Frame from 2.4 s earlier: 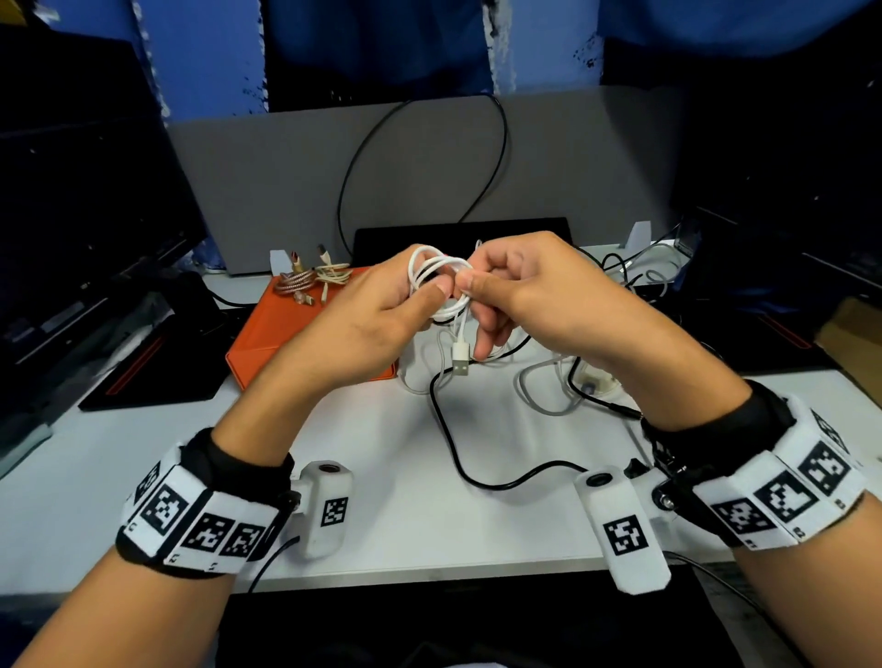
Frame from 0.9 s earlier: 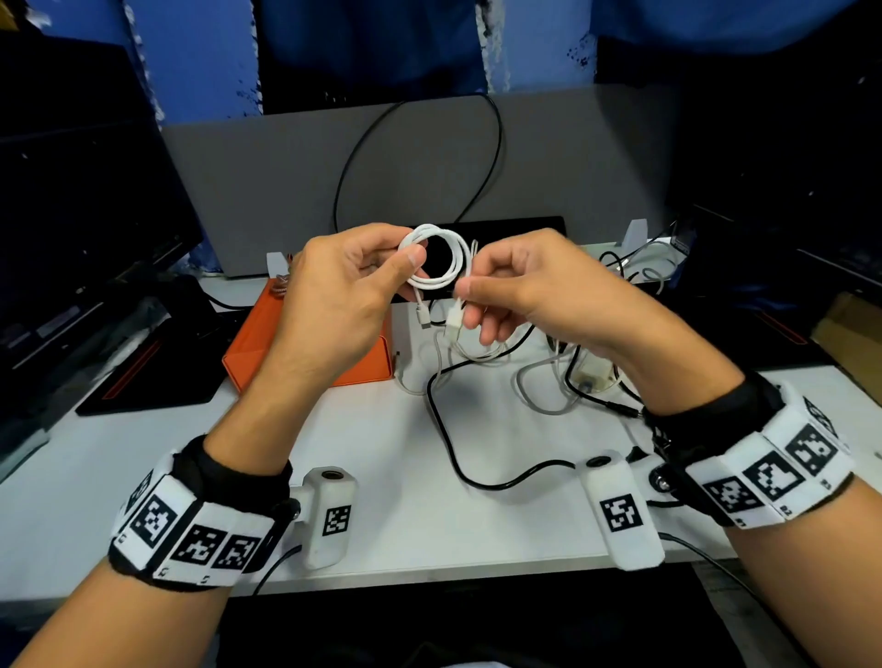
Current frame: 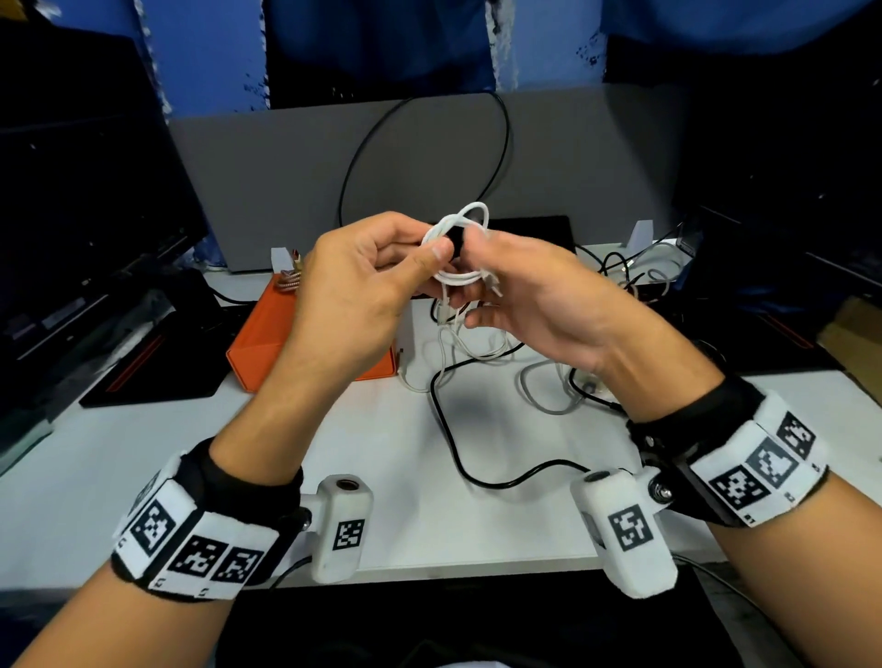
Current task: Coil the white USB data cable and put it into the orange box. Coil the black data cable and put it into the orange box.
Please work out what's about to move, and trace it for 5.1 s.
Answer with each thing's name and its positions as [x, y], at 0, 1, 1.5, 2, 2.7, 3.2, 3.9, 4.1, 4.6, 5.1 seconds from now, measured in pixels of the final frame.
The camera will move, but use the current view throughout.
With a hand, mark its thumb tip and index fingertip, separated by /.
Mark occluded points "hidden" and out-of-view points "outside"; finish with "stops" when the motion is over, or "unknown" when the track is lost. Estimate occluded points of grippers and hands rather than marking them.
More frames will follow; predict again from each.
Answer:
white USB data cable: [456, 248] [419, 270] [400, 256] [341, 273] [368, 273] [372, 269] [372, 269] [372, 269] [372, 269] hidden
black data cable: [616, 269] [616, 269] [616, 269] [616, 269] [616, 269] [616, 269] [574, 297] [566, 302] [615, 252] [578, 315]
left hand: [443, 247]/[451, 243] [402, 255]/[421, 235] [376, 245]/[394, 226] [337, 253]/[345, 258] [393, 253]/[389, 259] [535, 342]/[513, 343] [467, 243]/[482, 243] [473, 217]/[499, 203] [568, 235]/[574, 241] [401, 219]/[407, 242]
right hand: [465, 229]/[442, 271] [451, 290]/[443, 310] [446, 281]/[431, 288] [456, 294]/[445, 307] [528, 286]/[529, 308] [563, 310]/[547, 310] [583, 337]/[572, 337] [589, 318]/[572, 323] [598, 198]/[592, 186] [657, 145]/[642, 154]

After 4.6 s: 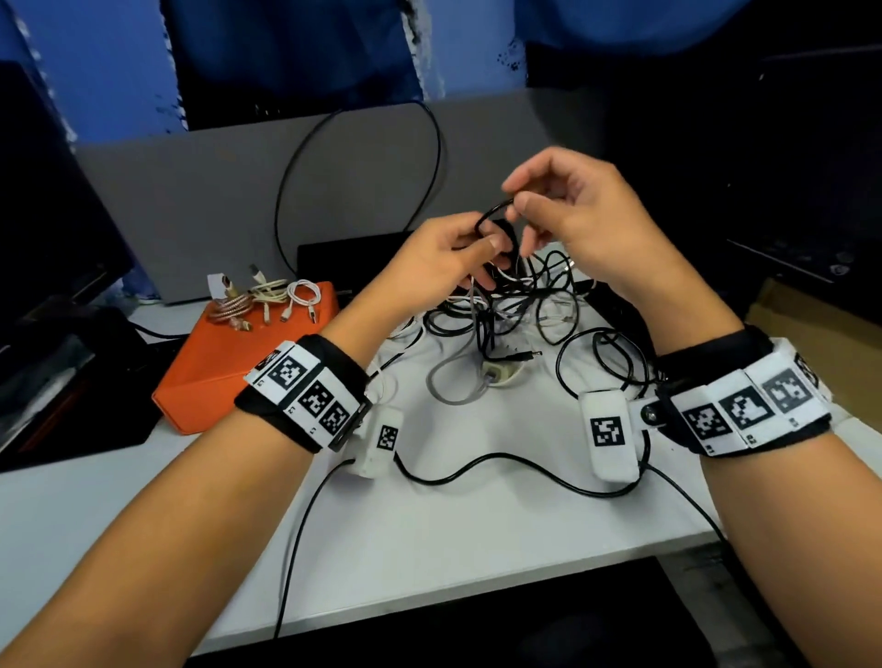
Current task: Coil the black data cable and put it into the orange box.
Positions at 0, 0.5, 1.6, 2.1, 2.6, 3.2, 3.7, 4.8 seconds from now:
black data cable: [502, 269] [473, 336] [424, 336] [405, 419] [378, 419] [341, 387] [392, 438] [381, 396]
left hand: [495, 242]/[502, 247] [325, 238]/[333, 262] [356, 268]/[369, 299] [351, 260]/[348, 310] [331, 244]/[341, 286] [270, 208]/[308, 213] [359, 303]/[361, 330] [336, 266]/[363, 297]
right hand: [518, 204]/[510, 193] [566, 149]/[555, 159] [430, 224]/[429, 272] [391, 255]/[383, 270] [395, 277]/[374, 214] [392, 271]/[361, 235] [384, 331]/[391, 337] [378, 266]/[340, 265]

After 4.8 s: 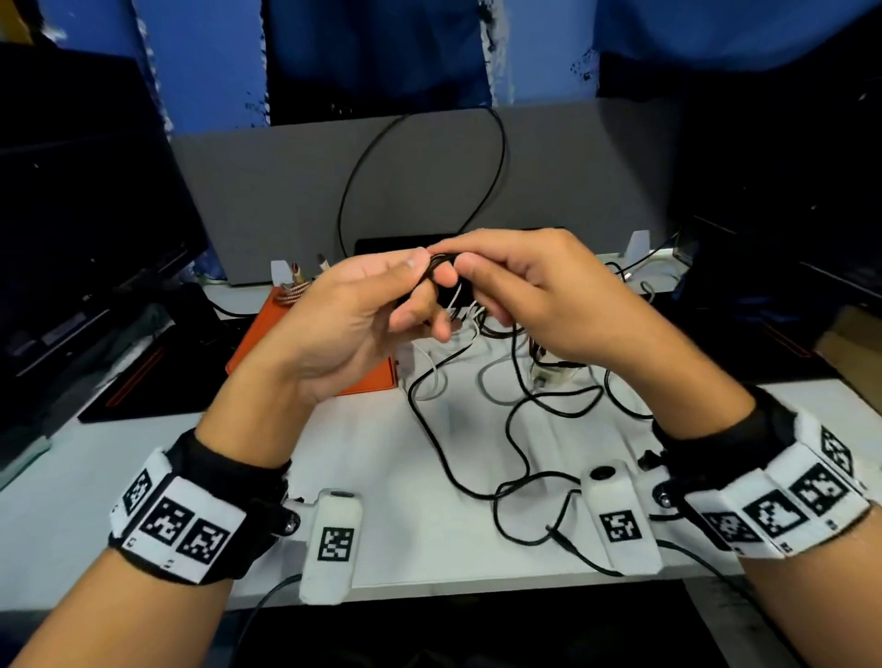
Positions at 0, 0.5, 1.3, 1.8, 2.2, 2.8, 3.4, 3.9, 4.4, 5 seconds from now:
black data cable: [518, 372] [482, 282] [419, 223] [455, 260] [455, 259] [406, 217] [437, 262] [450, 269] [399, 232] [448, 329]
left hand: [422, 259]/[445, 289] [446, 271]/[475, 287] [416, 233]/[443, 209] [447, 280]/[473, 287] [444, 267]/[486, 286] [405, 218]/[434, 195] [431, 279]/[456, 292] [441, 253]/[470, 284] [384, 223]/[423, 225] [439, 314]/[420, 338]
right hand: [462, 261]/[426, 258] [482, 233]/[497, 285] [433, 322]/[439, 354] [478, 228]/[467, 267] [479, 207]/[500, 266] [435, 352]/[435, 369] [453, 241]/[441, 265] [471, 228]/[468, 277] [444, 287]/[430, 298] [467, 347]/[480, 372]

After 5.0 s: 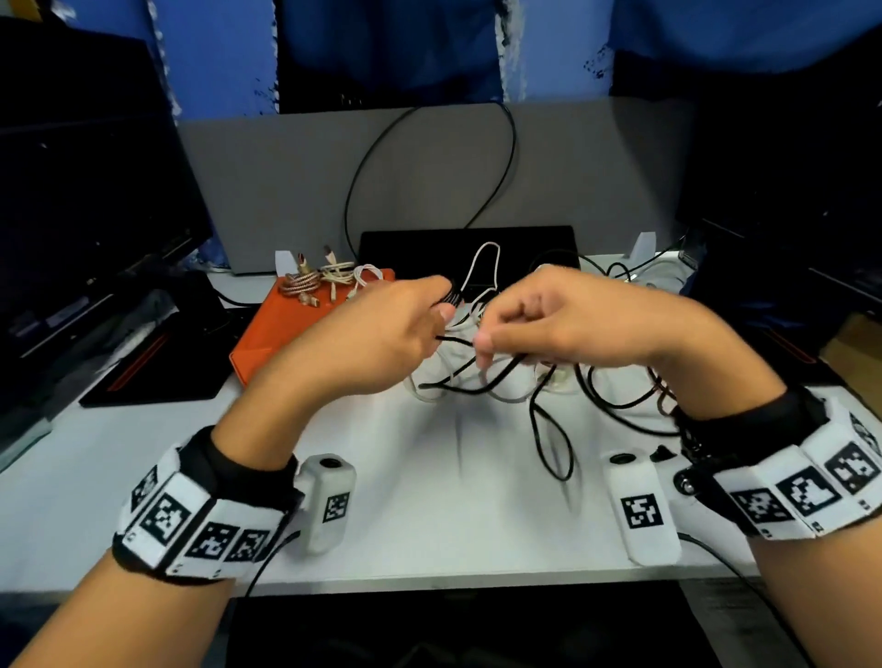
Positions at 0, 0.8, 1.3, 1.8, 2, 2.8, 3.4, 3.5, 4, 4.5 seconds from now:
black data cable: [458, 324] [319, 201] [395, 237] [272, 132] [289, 144] [468, 221] [450, 274] [450, 267] [357, 195] [423, 245]
left hand: [448, 308]/[428, 331] [312, 203]/[302, 186] [383, 218]/[396, 226] [261, 152]/[252, 118] [277, 153]/[268, 129] [434, 208]/[458, 238] [445, 259]/[429, 291] [457, 271]/[437, 310] [331, 170]/[357, 206] [421, 236]/[419, 277]
right hand: [477, 342]/[489, 368] [585, 295]/[610, 321] [505, 261]/[490, 168] [520, 327]/[538, 354] [538, 294]/[566, 324] [510, 200]/[478, 202] [473, 278]/[477, 295] [489, 245]/[501, 260] [500, 273]/[502, 293] [475, 238]/[468, 211]

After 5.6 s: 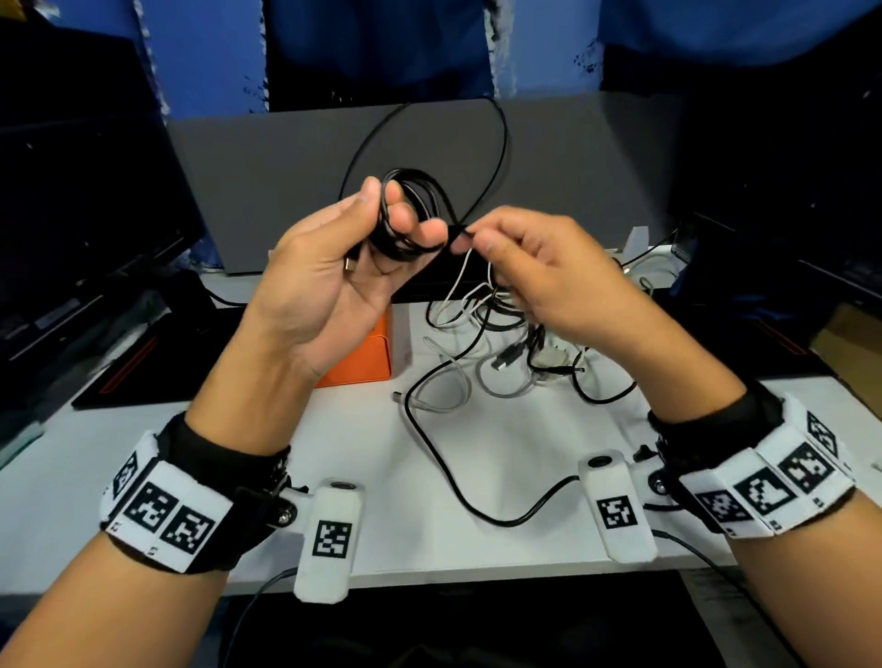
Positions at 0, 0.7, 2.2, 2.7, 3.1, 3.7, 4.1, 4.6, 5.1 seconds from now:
black data cable: [411, 215] [444, 241] [454, 245] [453, 249] [452, 248] [447, 288] [455, 291] [467, 302] [471, 300]
left hand: [379, 195]/[400, 206] [441, 244]/[426, 266] [427, 211]/[451, 253] [417, 223]/[445, 268] [414, 198]/[442, 270] [431, 247]/[415, 281] [455, 276]/[450, 288] [450, 254]/[428, 304] [449, 282]/[442, 305]
right hand: [480, 234]/[458, 249] [470, 259]/[438, 296] [466, 219]/[467, 261] [471, 217]/[467, 269] [470, 219]/[478, 271] [455, 256]/[455, 286] [455, 248]/[483, 297] [460, 267]/[486, 299] [463, 265]/[498, 275]

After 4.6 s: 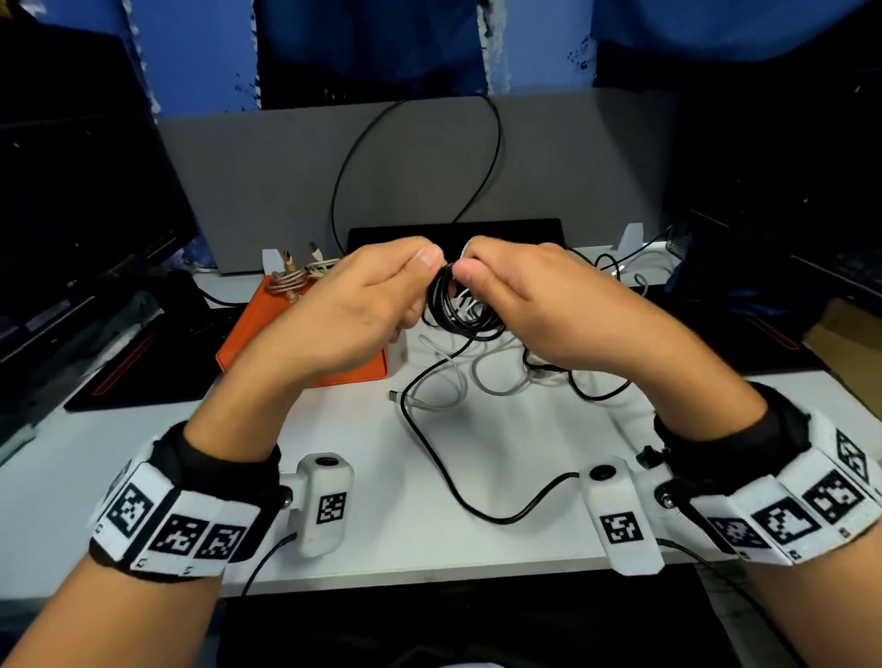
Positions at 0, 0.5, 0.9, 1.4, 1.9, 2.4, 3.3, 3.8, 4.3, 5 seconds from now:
black data cable: [462, 300] [465, 298] [469, 299] [463, 299] [464, 270] [457, 251] [451, 256] [452, 249] [449, 259] [433, 272]
left hand: [443, 252]/[422, 302] [444, 280]/[436, 303] [447, 292]/[443, 296] [447, 290]/[434, 303] [446, 252]/[465, 292] [452, 241]/[447, 265] [437, 252]/[428, 261] [433, 245]/[432, 253] [437, 252]/[424, 257] [421, 272]/[446, 258]
right hand: [454, 265]/[481, 297] [457, 263]/[493, 273] [454, 261]/[489, 292] [447, 267]/[484, 305] [453, 276]/[455, 293] [451, 273]/[454, 269] [439, 269]/[443, 286] [449, 266]/[450, 298] [450, 277]/[452, 301] [440, 286]/[449, 309]

